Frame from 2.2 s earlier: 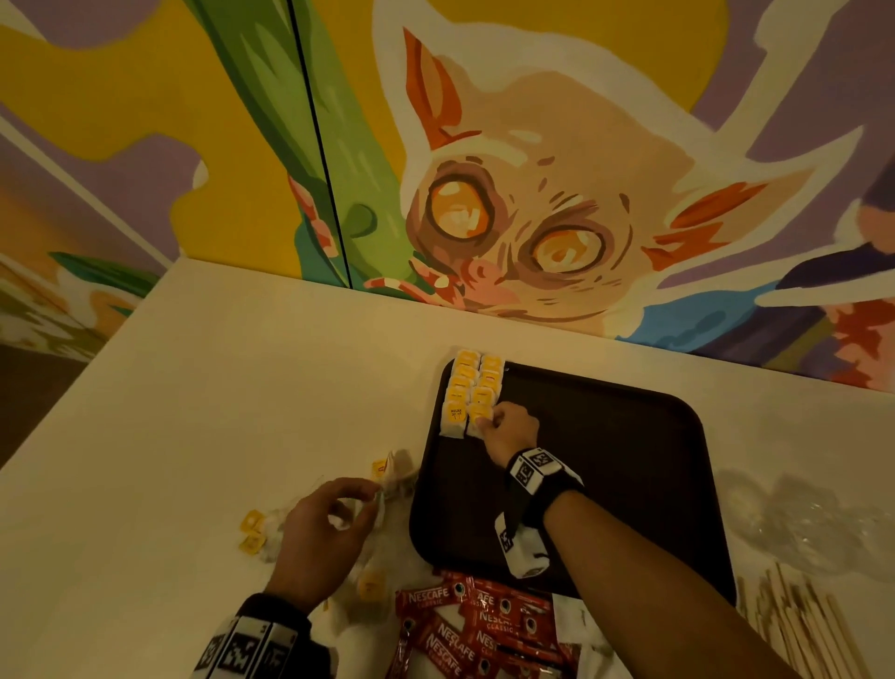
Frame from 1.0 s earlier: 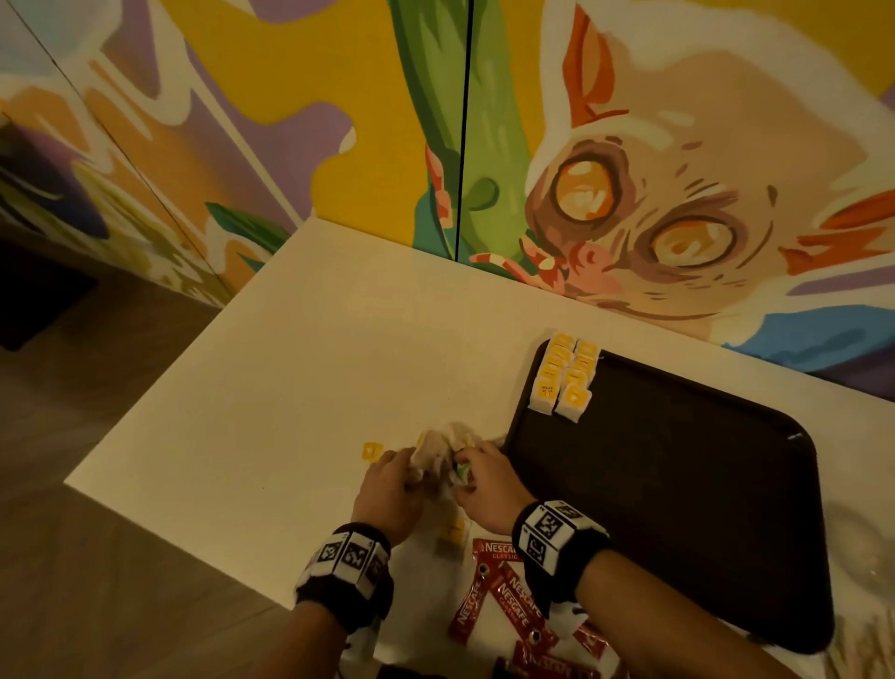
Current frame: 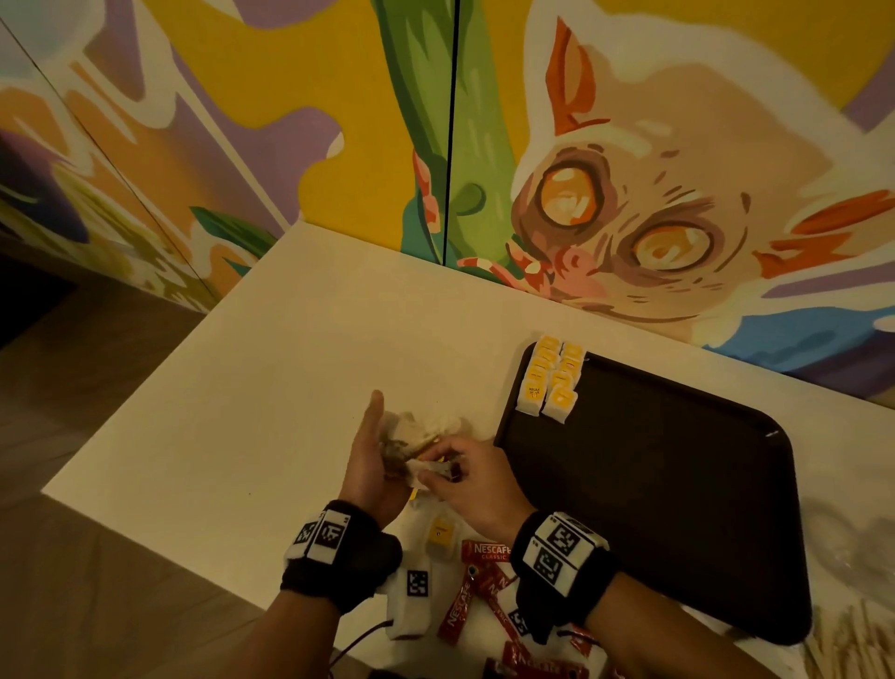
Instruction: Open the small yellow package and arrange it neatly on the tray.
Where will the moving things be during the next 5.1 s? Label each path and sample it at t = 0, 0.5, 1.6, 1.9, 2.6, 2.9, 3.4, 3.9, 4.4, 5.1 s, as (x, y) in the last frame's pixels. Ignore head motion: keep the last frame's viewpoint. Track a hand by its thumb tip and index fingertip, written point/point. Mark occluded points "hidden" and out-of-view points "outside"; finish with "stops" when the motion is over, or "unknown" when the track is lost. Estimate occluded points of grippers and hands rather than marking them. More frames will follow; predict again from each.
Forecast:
bunch of tea bags: (397, 448) (420, 444) (515, 432) (522, 442) (542, 459) (530, 444) (496, 422) (448, 411) stops
tea bag with yellow tag: (429, 470) (467, 466) (567, 445) (565, 454) (589, 479) (572, 464) (542, 435) (533, 395) (530, 401) (531, 404)
left hand: (392, 397)/(420, 426) (419, 421)/(414, 407) (542, 433)/(542, 432) (549, 443)/(548, 438) (564, 455)/(576, 450) (551, 437)/(557, 434) (516, 415)/(515, 418) (462, 392)/(461, 409) stops
right hand: (416, 471)/(421, 461) (462, 472)/(464, 462) (557, 430)/(562, 408) (552, 437)/(554, 421) (568, 421)/(567, 403) (557, 441)/(545, 431) (533, 438)/(526, 434) (527, 405)/(527, 408) (532, 417)/(544, 410) (553, 414)/(576, 411)

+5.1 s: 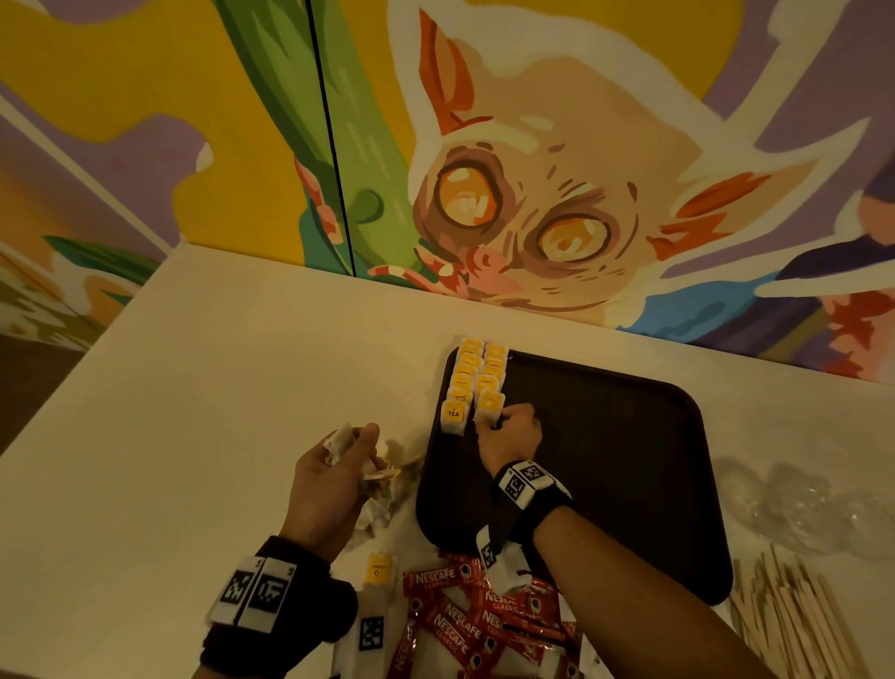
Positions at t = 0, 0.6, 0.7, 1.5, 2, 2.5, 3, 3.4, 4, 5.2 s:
bunch of tea bags: (355, 454) (359, 448) (360, 447) (391, 474) (391, 480) (390, 458) (429, 454) (455, 460) (448, 445) (452, 446)
tea bag with yellow tag: hidden hidden hidden (417, 491) (434, 498) (476, 452) (499, 461) (508, 461) (500, 465) (512, 476)
left hand: (374, 426)/(378, 440) (383, 424)/(383, 438) (386, 424)/(388, 433) (402, 434)/(404, 445) (384, 419)/(411, 447) (406, 438)/(410, 432) (470, 468)/(485, 425) (497, 460)/(498, 477) (483, 436)/(496, 453) (493, 445)/(502, 464)
right hand: (482, 420)/(505, 413) (488, 415)/(500, 404) (483, 409)/(497, 401) (435, 489)/(428, 480) (475, 459)/(468, 456) (508, 435)/(503, 428) (511, 448)/(508, 441) (517, 451)/(503, 446) (517, 474)/(507, 449) (513, 479)/(505, 438)

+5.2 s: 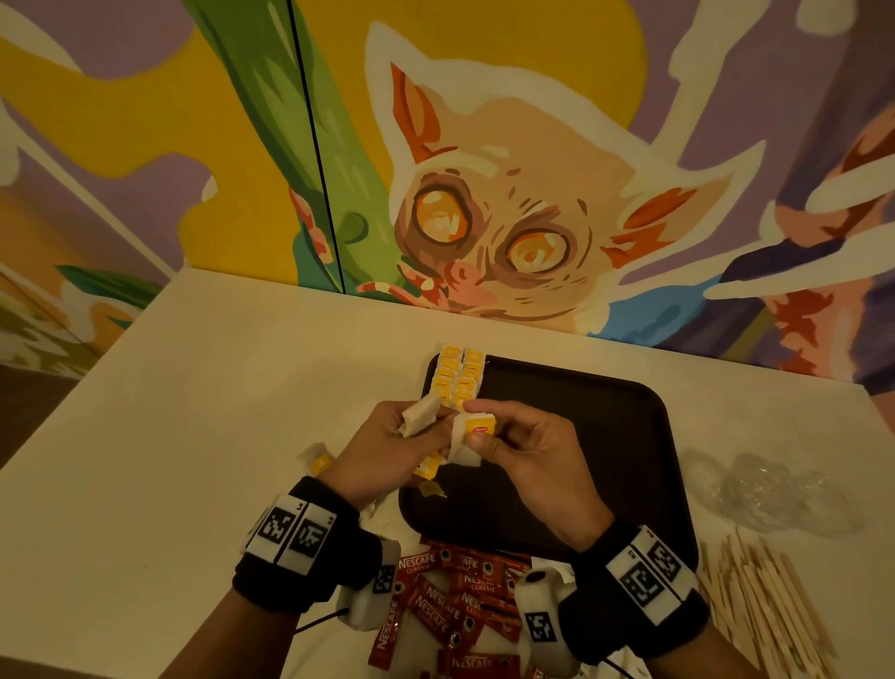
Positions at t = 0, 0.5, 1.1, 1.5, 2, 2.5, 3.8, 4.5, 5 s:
bunch of tea bags: (421, 416) (427, 417) (413, 428) (370, 432) (363, 431) (375, 429) (397, 430) (408, 450) (401, 452)
tea bag with yellow tag: (471, 437) (469, 442) (451, 441) (464, 419) (461, 415) stops
tea bag with yellow tag: hidden hidden hidden hidden hidden hidden (441, 443) (444, 463) (443, 455)
left hand: (456, 414)/(465, 431) (469, 422)/(474, 410) (429, 416)/(440, 418) (390, 418)/(398, 421) (376, 420)/(387, 417) (380, 400)/(401, 406) (434, 435)/(440, 431) (433, 442)/(449, 433) (423, 442)/(440, 435)
right hand: (472, 439)/(466, 406) (464, 439)/(459, 424) (452, 434)/(443, 440) (462, 411)/(464, 415) (458, 413)/(468, 406) (450, 402)/(454, 401) (452, 444)/(452, 437) (455, 452)/(439, 428) (475, 454)/(464, 449)

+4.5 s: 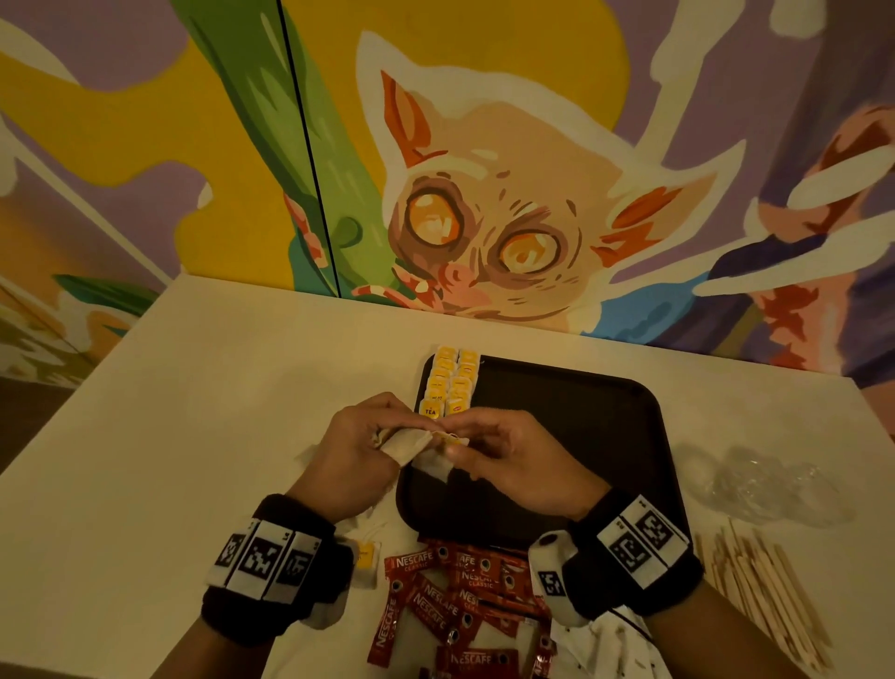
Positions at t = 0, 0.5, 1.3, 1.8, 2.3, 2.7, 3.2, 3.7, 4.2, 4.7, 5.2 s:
bunch of tea bags: (403, 445) (396, 448) (416, 459) (400, 436) (367, 448) (358, 451) (364, 449) (369, 442) (394, 457) (373, 455) (384, 438)
tea bag with yellow tag: (438, 456) (436, 448) (459, 463) (440, 434) (448, 438) (455, 429) (454, 422) (453, 419) (455, 403) stops
tea bag with yellow tag: hidden hidden hidden hidden hidden hidden hidden hidden (408, 445) (447, 428) (432, 437)
left hand: (428, 437)/(443, 428) (417, 437)/(434, 430) (443, 449)/(456, 442) (419, 422)/(435, 406) (388, 438)/(404, 446) (377, 437)/(398, 455) (383, 439)/(403, 457) (389, 436)/(403, 447) (418, 463)/(419, 477) (410, 445)/(418, 457) (423, 427)/(431, 428)
right hand: (449, 446)/(433, 423) (468, 448)/(458, 443) (465, 414)/(454, 411) (451, 439)/(434, 431) (451, 437)/(445, 443) (454, 432)/(456, 433) (448, 437)/(468, 418) (452, 429)/(474, 414) (406, 460)/(396, 425) (448, 442)/(455, 429) (434, 462)/(436, 446)

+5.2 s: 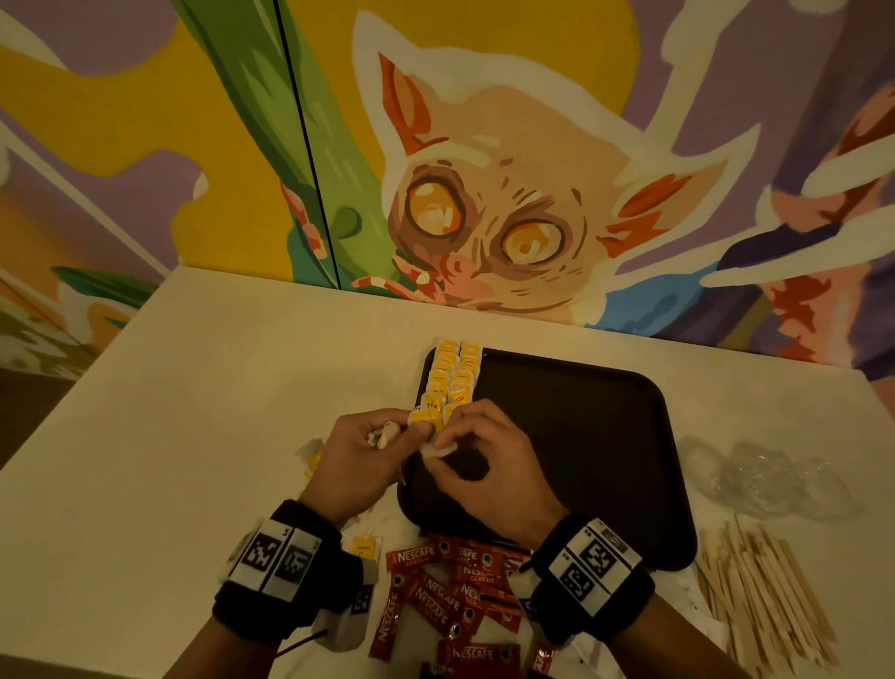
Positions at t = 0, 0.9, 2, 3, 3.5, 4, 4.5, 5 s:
bunch of tea bags: (383, 435) (390, 442) (390, 440) (374, 449) (354, 456) (353, 447) (364, 440) (388, 447)
tea bag with yellow tag: (432, 434) (430, 443) (444, 430) (427, 427) (424, 420) (425, 410) stops
left hand: (423, 424)/(432, 425) (437, 444)/(434, 441) (445, 438)/(451, 429) (403, 441)/(409, 436) (377, 447)/(385, 441) (380, 439)/(384, 429) (392, 442)/(391, 415) (431, 470)/(429, 421)
right hand: (435, 460)/(437, 443) (435, 435)/(434, 418) (448, 402)/(442, 392) (437, 429)/(436, 426) (435, 425)/(430, 418) (439, 420)/(434, 414) (430, 403)/(430, 397) (419, 447)/(408, 433)

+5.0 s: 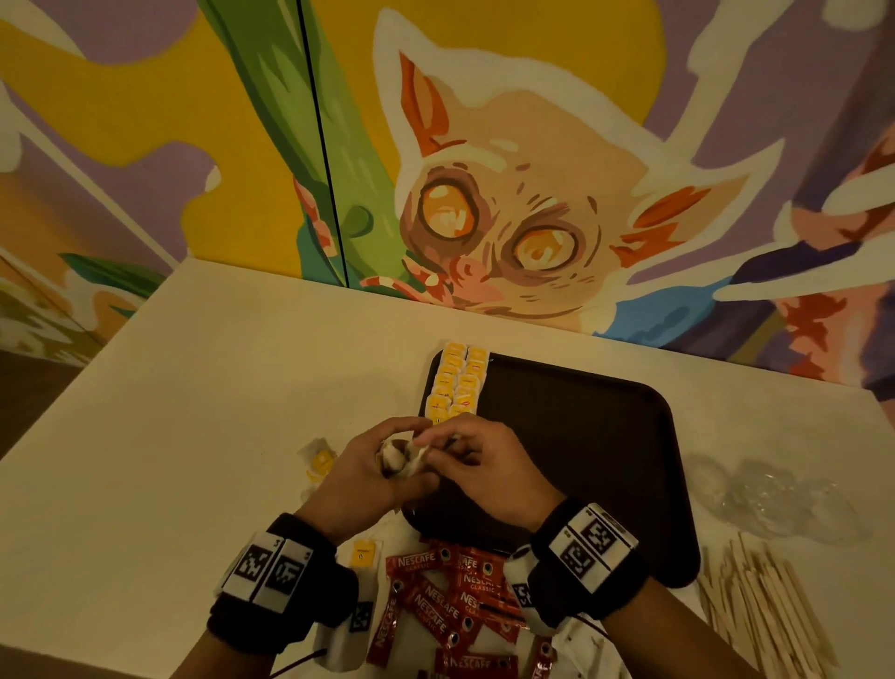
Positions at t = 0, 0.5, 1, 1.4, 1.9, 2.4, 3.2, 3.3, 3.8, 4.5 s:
bunch of tea bags: (394, 454) (380, 459) (379, 439) (386, 446) (383, 456) (382, 463) (385, 471) (382, 466) (385, 471) (349, 469)
tea bag with yellow tag: (415, 455) (451, 442) (441, 435) (441, 431) (439, 457) (433, 476) (453, 466) (447, 466) (439, 466) (461, 437)
left hand: (437, 479)/(436, 429) (417, 450)/(432, 444) (436, 417)/(442, 442) (432, 439)/(438, 443) (432, 452)/(435, 452) (429, 459)/(436, 458) (438, 459)/(452, 449) (433, 450)/(446, 440) (423, 463)/(428, 460) (365, 471)/(384, 459)
right hand: (425, 454)/(415, 439) (466, 439)/(468, 433) (441, 445)/(444, 445) (454, 436)/(455, 414) (443, 452)/(437, 438) (451, 477)/(448, 472) (460, 446)/(448, 442) (455, 456)/(444, 447) (444, 463)/(439, 466) (464, 434)/(463, 433)

